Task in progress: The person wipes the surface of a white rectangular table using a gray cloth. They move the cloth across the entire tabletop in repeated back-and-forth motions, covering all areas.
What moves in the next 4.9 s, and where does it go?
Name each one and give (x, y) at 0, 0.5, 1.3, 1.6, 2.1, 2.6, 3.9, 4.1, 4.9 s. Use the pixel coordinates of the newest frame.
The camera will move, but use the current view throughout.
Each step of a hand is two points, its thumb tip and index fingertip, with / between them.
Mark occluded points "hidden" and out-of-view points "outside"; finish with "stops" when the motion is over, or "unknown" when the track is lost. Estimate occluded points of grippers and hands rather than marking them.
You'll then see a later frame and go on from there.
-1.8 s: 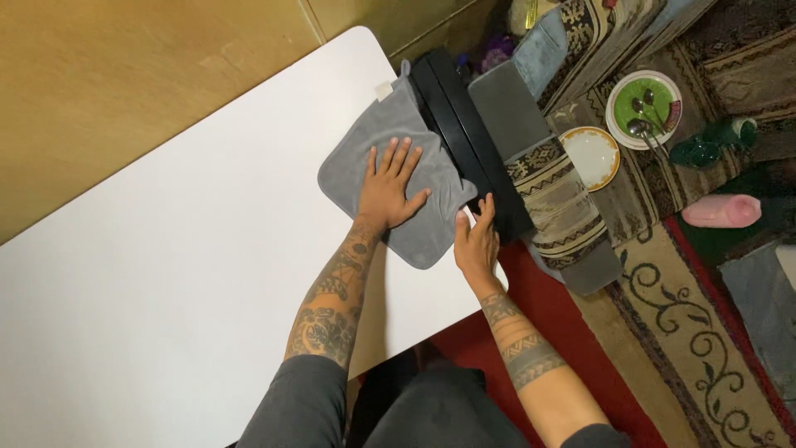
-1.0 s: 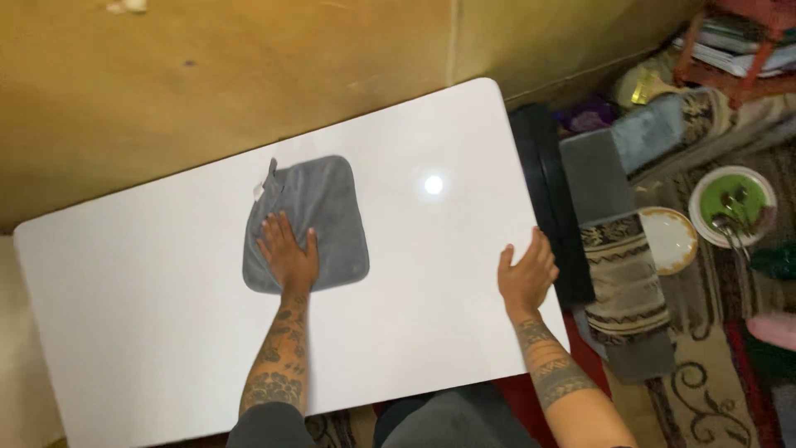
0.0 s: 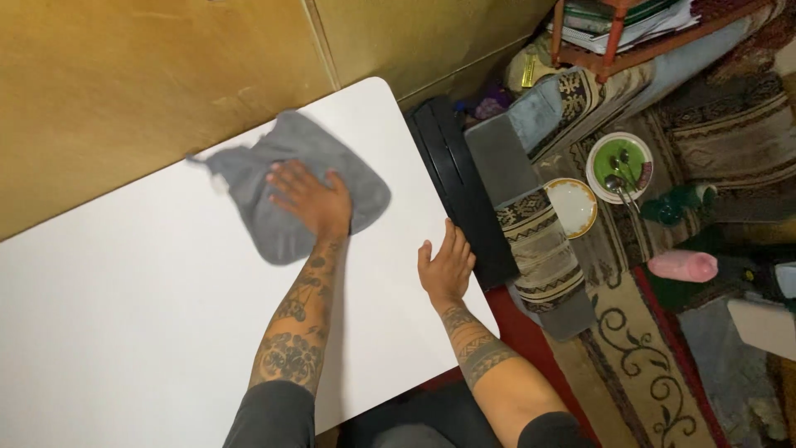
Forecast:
gray cloth: (302, 187) (330, 238) (297, 330) (348, 323) (275, 307) (60, 418) (47, 300) (93, 301) (124, 399)
left hand: (329, 172)/(291, 162) (350, 251)/(321, 217) (331, 314)/(284, 316) (344, 333)/(316, 297) outside outside outside outside outside
right hand: (428, 245)/(448, 221) (432, 241)/(450, 218) (420, 244)/(448, 223) (355, 308)/(362, 278) (250, 306)/(279, 278) (39, 442)/(36, 398) (34, 317)/(25, 283) (76, 313)/(81, 277) (102, 403)/(120, 370)

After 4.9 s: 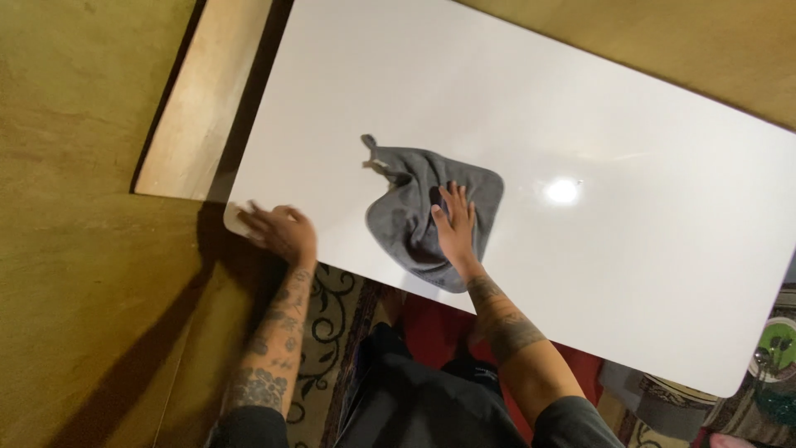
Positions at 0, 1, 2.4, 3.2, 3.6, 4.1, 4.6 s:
gray cloth: (434, 214) (529, 266) (499, 217) (480, 238) (627, 292) (728, 233) (728, 215)
left hand: (286, 210)/(252, 202) (550, 317)/(550, 245) (521, 231)/(510, 195) (502, 236)/(475, 217) (651, 306)/(639, 273) (767, 258)/(762, 219) (770, 228)/(771, 194)
right hand: (434, 205)/(438, 188) (608, 341)/(657, 310) (613, 338)/(656, 316) (658, 323)/(656, 307) (725, 302)/(748, 290) (735, 294)/(744, 279) (729, 296)/(770, 281)

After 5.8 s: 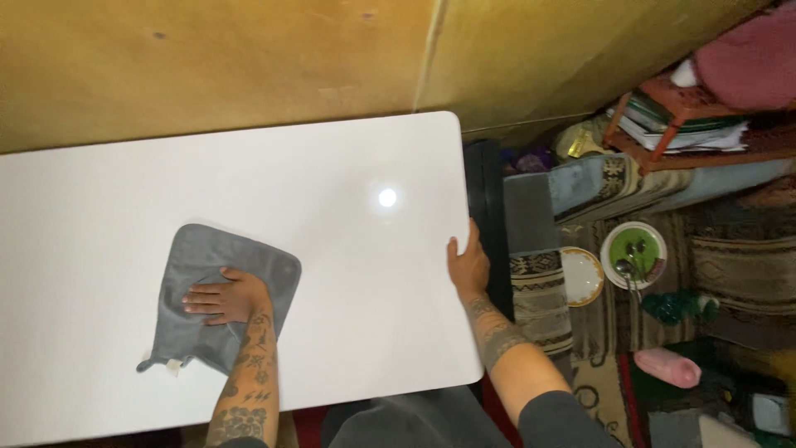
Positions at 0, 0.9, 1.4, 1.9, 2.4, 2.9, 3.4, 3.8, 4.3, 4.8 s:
gray cloth: (224, 299) (423, 185) (346, 248) (198, 308) (204, 341) (333, 321) (447, 330) (451, 327) (359, 328) (341, 343)
left hand: (220, 271)/(192, 289) (469, 197)/(453, 166) (374, 251)/(360, 221) (228, 298)/(205, 274) (226, 317)/(194, 314) (355, 304)/(326, 295) (473, 326)/(459, 302) (315, 358)/(278, 342) (268, 381)/(211, 360) (263, 379)/(206, 356)
right hand: (454, 241)/(472, 221) (454, 238)/(472, 216) (465, 243)/(477, 229) (434, 263)/(445, 239) (438, 276)/(452, 255) (461, 315)/(459, 298) (469, 345)/(469, 321) (444, 337)/(466, 312) (325, 332)/(360, 303) (333, 372)/(321, 348)

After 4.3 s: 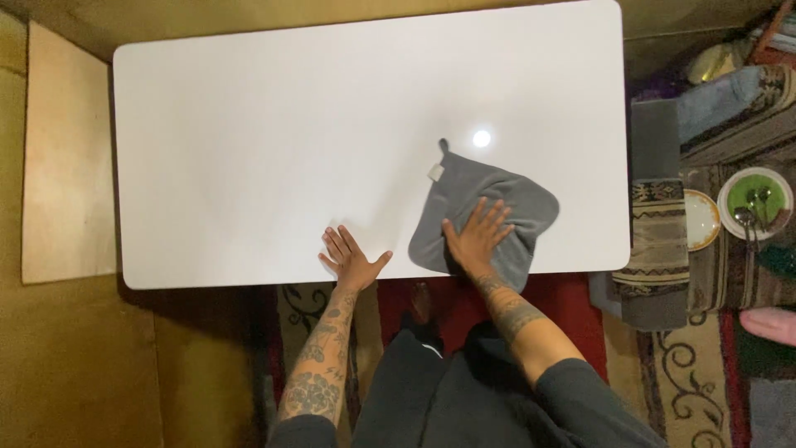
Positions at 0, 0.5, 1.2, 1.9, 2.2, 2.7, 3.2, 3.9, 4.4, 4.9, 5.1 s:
gray cloth: (480, 221) (461, 232) (571, 155) (520, 67) (447, 94) (570, 98) (578, 166) (404, 203) (394, 210) (507, 207) (541, 209)
left hand: (393, 253)/(341, 228) (383, 255)/(335, 226) (427, 165)/(390, 164) (426, 179)/(386, 172) (423, 181)/(384, 171) (428, 175)/(391, 168) (435, 171)/(396, 168) (360, 219)/(349, 204) (440, 218)/(405, 192) (561, 226)/(532, 189) (590, 249)/(578, 205)
right hand: (445, 221)/(484, 198) (450, 259)/(442, 233) (563, 169)/(566, 141) (481, 65)/(508, 38) (423, 122)/(421, 86) (547, 117)/(555, 88) (564, 162)/(593, 144) (374, 227)/(375, 195) (580, 227)/(601, 210) (603, 239)/(606, 220) (605, 237)/(607, 226)

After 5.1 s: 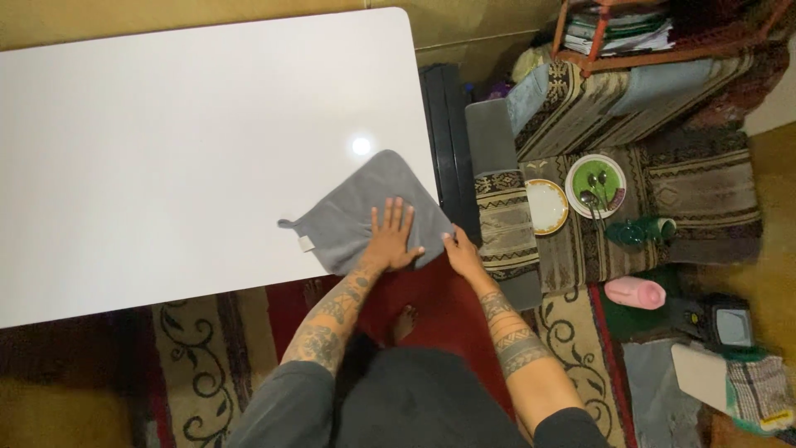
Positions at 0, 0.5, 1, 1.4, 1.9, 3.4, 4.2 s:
gray cloth: (377, 217) (400, 228) (325, 222) (292, 214) (356, 176) (291, 199) (383, 213)
left hand: (426, 249)/(412, 208) (325, 230)/(310, 207) (241, 251)/(207, 226) (229, 250)/(197, 224) (233, 248)/(193, 223) (236, 240)/(196, 220) (378, 250)/(368, 212)
right hand: (444, 235)/(452, 224) (397, 237)/(424, 215) (302, 219)/(332, 195) (271, 225)/(272, 193) (337, 183)/(337, 152) (266, 212)/(272, 180) (403, 212)/(404, 195)

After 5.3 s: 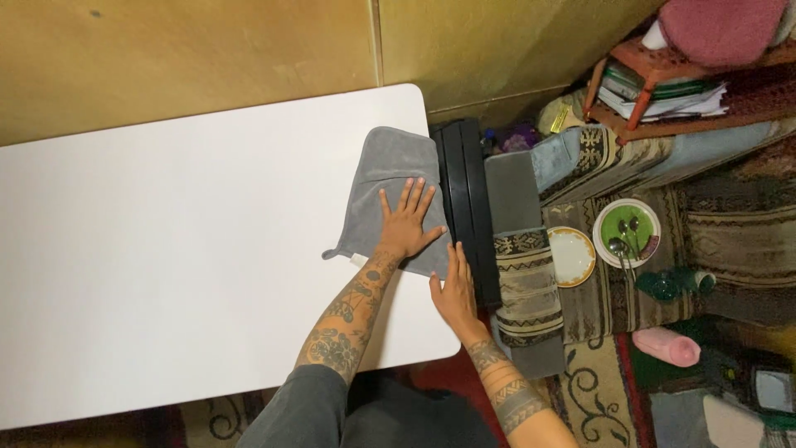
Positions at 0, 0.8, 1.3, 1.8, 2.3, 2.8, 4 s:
gray cloth: (398, 203) (396, 187) (403, 294) (418, 293) (326, 291) (258, 334) (390, 163)
left hand: (446, 228)/(433, 188) (436, 220)/(417, 179) (437, 347)/(435, 293) (293, 331)/(262, 308) (243, 349)/(235, 317) (203, 308)/(170, 296) (245, 295)/(189, 278)
right hand: (434, 276)/(448, 245) (436, 280)/(438, 252) (443, 301)/(438, 280) (408, 297)/(444, 275) (303, 286)/(328, 263) (246, 370)/(222, 340) (372, 164)/(393, 143)

